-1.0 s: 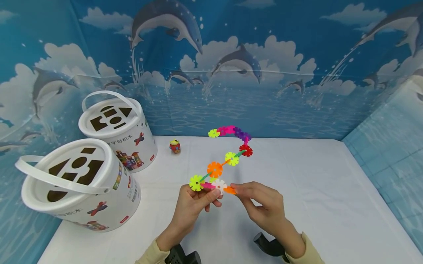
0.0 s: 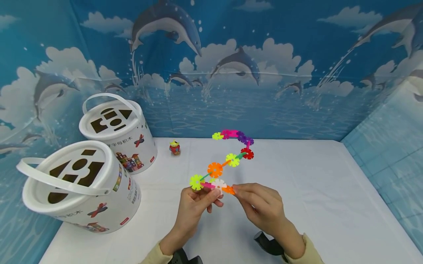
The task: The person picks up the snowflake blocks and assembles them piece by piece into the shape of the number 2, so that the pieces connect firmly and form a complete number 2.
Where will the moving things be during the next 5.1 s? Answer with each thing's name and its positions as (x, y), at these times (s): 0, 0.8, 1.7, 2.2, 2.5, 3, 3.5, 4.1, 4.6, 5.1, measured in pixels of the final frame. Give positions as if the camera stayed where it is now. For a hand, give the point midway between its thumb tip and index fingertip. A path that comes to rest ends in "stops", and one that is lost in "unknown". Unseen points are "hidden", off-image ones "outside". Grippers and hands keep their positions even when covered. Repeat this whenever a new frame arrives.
multicolored snowflake block number 2 assembly: (225, 164) (215, 158) (212, 157) (212, 156) (212, 156) (214, 157) (217, 159) stops
orange snowflake block: (229, 190) (219, 183) (218, 180) (218, 180) (218, 180) (220, 182) (221, 185) stops
dark green snowflake block: hidden hidden hidden hidden (230, 181) (238, 183) (235, 185) stops
left hand: (225, 190) (217, 184) (215, 182) (215, 183) (215, 181) (217, 183) (220, 185) (221, 188) stops
right hand: (240, 196) (231, 185) (216, 193) (227, 198) (239, 182) (249, 182) (246, 187) (246, 190) (244, 191) (244, 187)

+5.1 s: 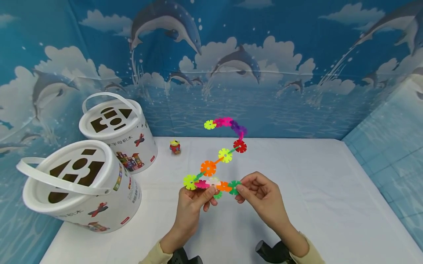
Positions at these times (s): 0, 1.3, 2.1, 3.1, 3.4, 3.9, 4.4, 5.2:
multicolored snowflake block number 2 assembly: (217, 161) (213, 168) (197, 159) (191, 157) (191, 156) (194, 157) (197, 158) (202, 162)
orange snowflake block: (223, 186) (219, 192) (204, 183) (198, 179) (198, 179) (199, 180) (202, 182) (206, 186)
dark green snowflake block: (235, 188) (230, 193) (215, 183) (209, 178) (209, 179) (211, 180) (213, 182) (218, 187)
neon yellow snowflake block: hidden (214, 181) hidden (219, 181) (221, 181) (231, 178) (231, 185) (228, 189)
left hand: (223, 188) (234, 194) (220, 183) (214, 181) (215, 181) (217, 182) (218, 184) (222, 188)
right hand: (245, 186) (239, 191) (233, 181) (225, 182) (229, 180) (239, 178) (240, 185) (241, 195)

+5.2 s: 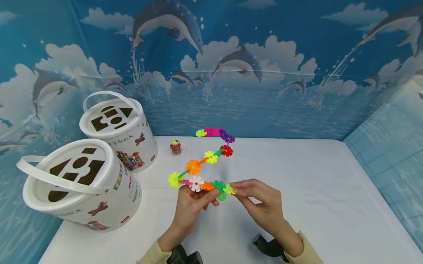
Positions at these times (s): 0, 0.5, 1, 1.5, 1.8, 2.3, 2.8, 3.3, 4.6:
multicolored snowflake block number 2 assembly: (203, 161) (202, 163) (205, 164) (206, 164) (203, 163) (204, 162) (196, 158) stops
orange snowflake block: (207, 186) (207, 189) (209, 189) (210, 189) (210, 187) (209, 187) (200, 181) stops
dark green snowflake block: (219, 187) (219, 189) (220, 190) (221, 190) (221, 188) (219, 188) (211, 180) stops
neon yellow snowflake block: (229, 189) (229, 192) (229, 194) (229, 195) (228, 192) (228, 193) (222, 183) stops
orange snowflake block: (220, 189) (220, 189) (220, 189) (220, 189) (220, 189) (220, 189) (220, 189) (220, 189) (237, 181)
right hand: (242, 196) (239, 198) (240, 201) (240, 202) (239, 197) (238, 198) (233, 181) (227, 189) (244, 178)

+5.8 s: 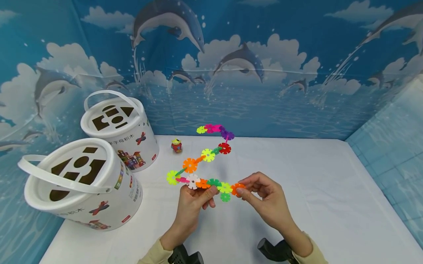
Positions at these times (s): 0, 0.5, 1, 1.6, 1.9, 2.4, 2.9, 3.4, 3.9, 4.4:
multicolored snowflake block number 2 assembly: (200, 159) (197, 162) (199, 162) (200, 161) (202, 159) (195, 164) (192, 163) (186, 162) (185, 161) (183, 160)
orange snowflake block: (203, 184) (203, 187) (203, 186) (204, 184) (205, 182) (199, 189) (195, 187) (190, 186) (189, 185) (187, 183)
dark green snowflake block: (214, 184) (214, 186) (215, 186) (216, 185) (216, 182) (210, 189) (205, 188) (201, 187) (200, 185) (198, 183)
neon yellow snowflake block: (225, 188) (225, 190) (226, 190) (226, 188) (226, 187) (221, 192) (216, 190) (212, 188) (211, 187) (208, 185)
orange snowflake block: (238, 190) (237, 191) (236, 191) (236, 190) (237, 189) (232, 193) (228, 191) (224, 189) (222, 187) (220, 185)
light green snowflake block: (225, 197) (225, 197) (225, 197) (225, 197) (225, 197) (225, 197) (225, 197) (225, 197) (227, 200) (230, 190)
left hand: (223, 187) (222, 187) (223, 189) (224, 187) (226, 186) (235, 194) (231, 192) (227, 190) (226, 188) (224, 187)
right hand: (246, 188) (244, 190) (244, 190) (245, 187) (246, 187) (241, 192) (239, 186) (229, 197) (234, 199) (237, 185)

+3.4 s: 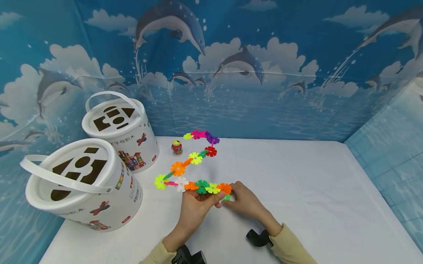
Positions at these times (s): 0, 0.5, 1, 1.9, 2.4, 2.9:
light green snowflake block: (227, 198) (227, 199) (231, 188) (235, 190) (235, 192) (235, 194)
right hand: (229, 198) (233, 200) (237, 186) (243, 195) (244, 200) (244, 204)

